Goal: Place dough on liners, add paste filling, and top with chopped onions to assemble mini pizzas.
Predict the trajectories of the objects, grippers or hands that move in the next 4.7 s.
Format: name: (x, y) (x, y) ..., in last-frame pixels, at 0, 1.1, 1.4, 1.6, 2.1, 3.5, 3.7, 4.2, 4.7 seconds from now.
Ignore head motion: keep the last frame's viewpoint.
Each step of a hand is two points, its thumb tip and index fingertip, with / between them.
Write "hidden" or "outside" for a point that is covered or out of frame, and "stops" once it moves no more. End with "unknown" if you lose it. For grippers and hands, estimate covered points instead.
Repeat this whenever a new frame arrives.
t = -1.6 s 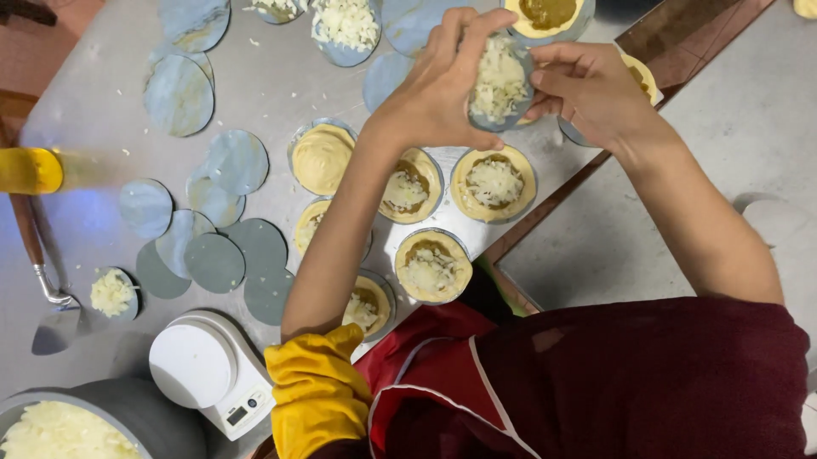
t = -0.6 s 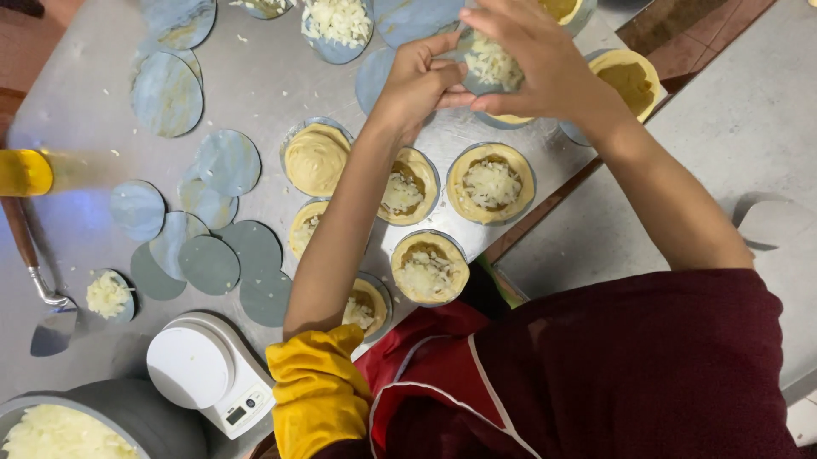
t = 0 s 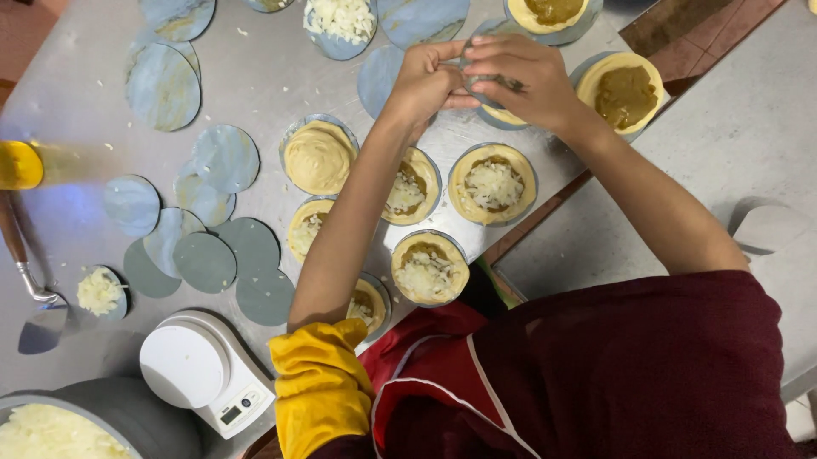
blue marbled round liner: (488, 66) (405, 51) (389, 46) (383, 46) (372, 46) (367, 45) (368, 46) (362, 49) (356, 51)
portion of chopped onions: (503, 83) hidden hidden hidden (518, 62) (526, 67) stops
left hand: (464, 77)/(482, 44) (372, 76)/(383, 32) (352, 69)/(367, 21) (347, 68)/(358, 14) (334, 69)/(345, 16) (331, 72)/(337, 23) (332, 73)/(340, 24) (327, 76)/(334, 29) (320, 79)/(328, 31)
right hand: (472, 93)/(472, 72) (485, 77)/(489, 70) (487, 75)/(493, 69) (489, 66)/(495, 57) (499, 72)/(510, 47) (585, 25)/(576, 32) (579, 40)/(570, 33) (575, 28)/(569, 45) (494, 47)/(477, 49)

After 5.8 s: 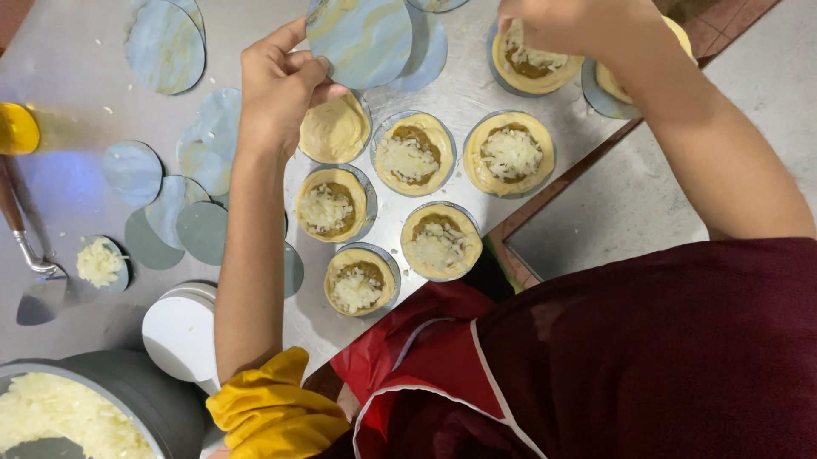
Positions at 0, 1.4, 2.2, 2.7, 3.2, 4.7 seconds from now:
blue marbled round liner: (360, 37) (354, 44) (100, 147) (134, 146) stops
blue marbled round liner: (105, 264) (105, 264) (105, 264) (105, 264) (105, 264) (76, 245)
portion of chopped onions: (98, 261) (98, 261) (98, 261) (98, 261) (98, 261) (68, 234)
left hand: (324, 66)/(327, 14) (319, 77)/(322, 30) (132, 141)/(123, 130) unknown
right hand: (524, 20)/(509, 25) (598, 138)/(593, 128) (663, 7)/(642, 15) unknown

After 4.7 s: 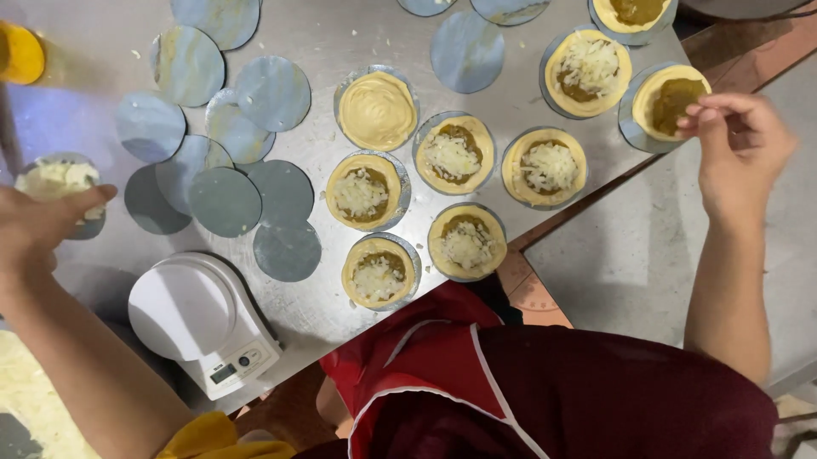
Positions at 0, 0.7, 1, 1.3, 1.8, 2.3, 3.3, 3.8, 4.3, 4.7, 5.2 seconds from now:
blue marbled round liner: (64, 196) (548, 145) (600, 144) (625, 119) (618, 120) (612, 116) (446, 53) (69, 344) (85, 341) (94, 341) (108, 340)
portion of chopped onions: (57, 182) (544, 141) (599, 141) (632, 117) (640, 117) (622, 135) hidden hidden hidden (597, 133) (626, 116)
left hand: (109, 194)/(50, 192) (534, 197)/(558, 69) (587, 196)/(617, 66) (573, 119)/(575, 84) (585, 115)/(607, 94) (580, 119)/(596, 88) (386, 82)/(392, 36) (70, 386)/(51, 360) (81, 382)/(47, 390) (91, 353)/(56, 352) (115, 286)/(99, 266)
right hand: (704, 104)/(698, 107) (582, 146)/(556, 125) (638, 153)/(620, 130) (684, 133)/(664, 108) (616, 148)/(647, 73) (590, 141)/(601, 115) (604, 121)/(609, 118) unknown

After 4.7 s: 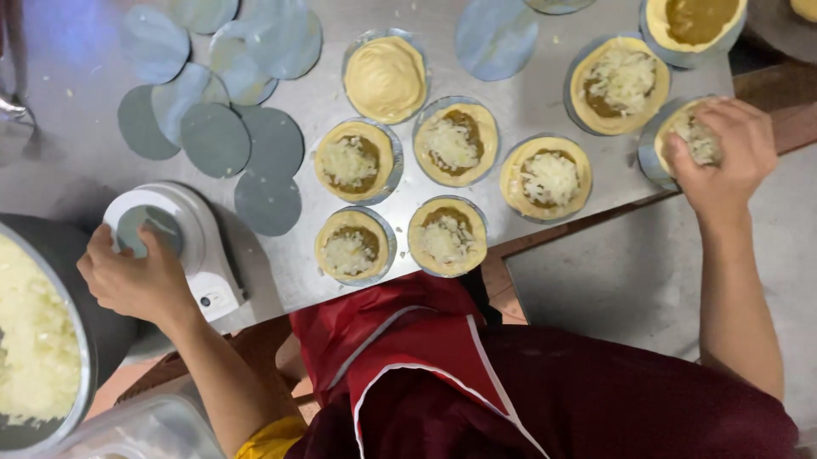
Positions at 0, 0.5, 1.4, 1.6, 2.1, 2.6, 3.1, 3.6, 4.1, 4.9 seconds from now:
blue marbled round liner: (148, 232) (162, 232) (188, 233) stops
portion of chopped onions: (698, 136) (743, 124) (743, 124) (743, 124) (743, 124) (757, 123) (763, 137) (771, 138) (779, 121) outside
dough round with paste on liner: (692, 139) (692, 139) (692, 139) (692, 139) (713, 116) (714, 124) (733, 134) (752, 132) (765, 114) outside
left hand: (144, 243)/(114, 235) (177, 185)/(166, 163) (426, 126)/(432, 114) (615, 169)/(627, 157) (709, 171)/(700, 161) (691, 162)/(696, 148) (701, 162)/(703, 147) (709, 162)/(707, 147) (712, 151)/(709, 139) outside
right hand: (677, 135)/(703, 122) (777, 113)/(756, 109) (779, 173)/(773, 167) (749, 174)/(745, 172) (739, 172)/(746, 166) (725, 175)/(740, 158) (724, 185)/(749, 170) (738, 185)/(772, 168) (752, 171)/(789, 149) outside

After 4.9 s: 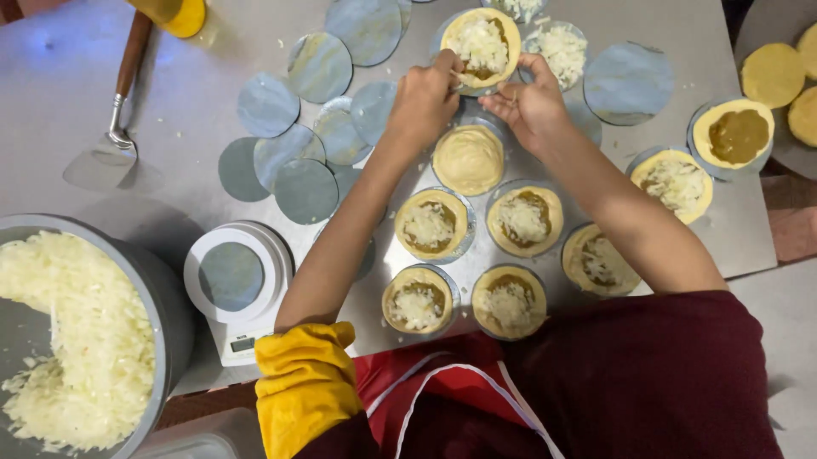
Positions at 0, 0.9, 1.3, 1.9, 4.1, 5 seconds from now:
blue marbled round liner: (557, 57) (557, 57) (557, 57) (557, 57) (557, 57) (573, 34)
portion of chopped onions: (560, 52) (560, 52) (560, 52) (560, 52) (560, 52) (579, 27)
left hand: (454, 91)/(456, 69) (447, 80)/(443, 69) (457, 76)/(444, 73) (462, 20)/(460, 13) (469, 22)/(468, 23) (550, 60)/(530, 53)
right hand: (502, 84)/(510, 57) (473, 80)/(494, 58) (478, 86)/(496, 59) outside (784, 31)/(773, 43) (602, 20)/(595, 19)

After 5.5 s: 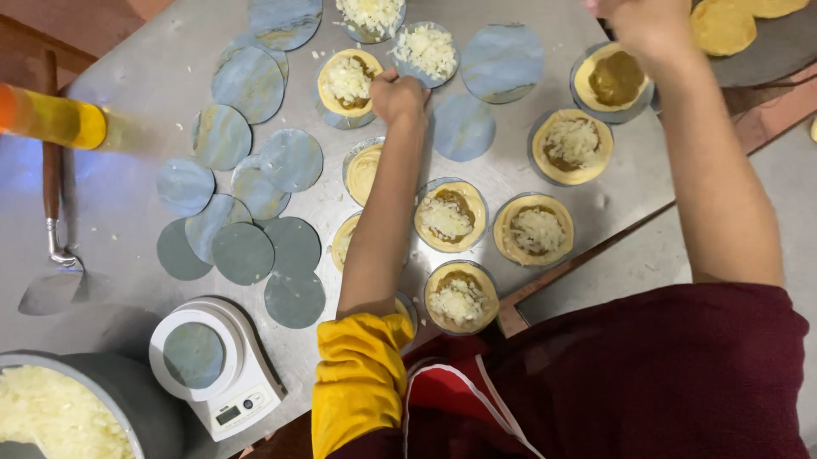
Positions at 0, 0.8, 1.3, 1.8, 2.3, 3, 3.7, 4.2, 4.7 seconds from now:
blue marbled round liner: (425, 55) (451, 47) (460, 43) (509, 43) (487, 33) (480, 34) (478, 35) (480, 36) (506, 39)
portion of chopped onions: (426, 50) (456, 42) (464, 37) (514, 38) (493, 28) (486, 30) (483, 29) (485, 31) (510, 35)
left hand: (409, 78)/(402, 69) (424, 74)/(416, 58) (429, 70)/(423, 51) (473, 61)/(473, 42) (453, 54)/(450, 33) (446, 54)/(443, 34) (445, 57)/(442, 35) (445, 57)/(441, 34) (474, 52)/(473, 30)
right hand: (596, 4)/(597, 6) (620, 50)/(612, 34) (593, 76)/(597, 66) (562, 16)/(569, 25) (543, 70)/(547, 38) (524, 83)/(520, 51) (522, 90)/(520, 53) (537, 93)/(541, 54) (537, 21)/(538, 21)

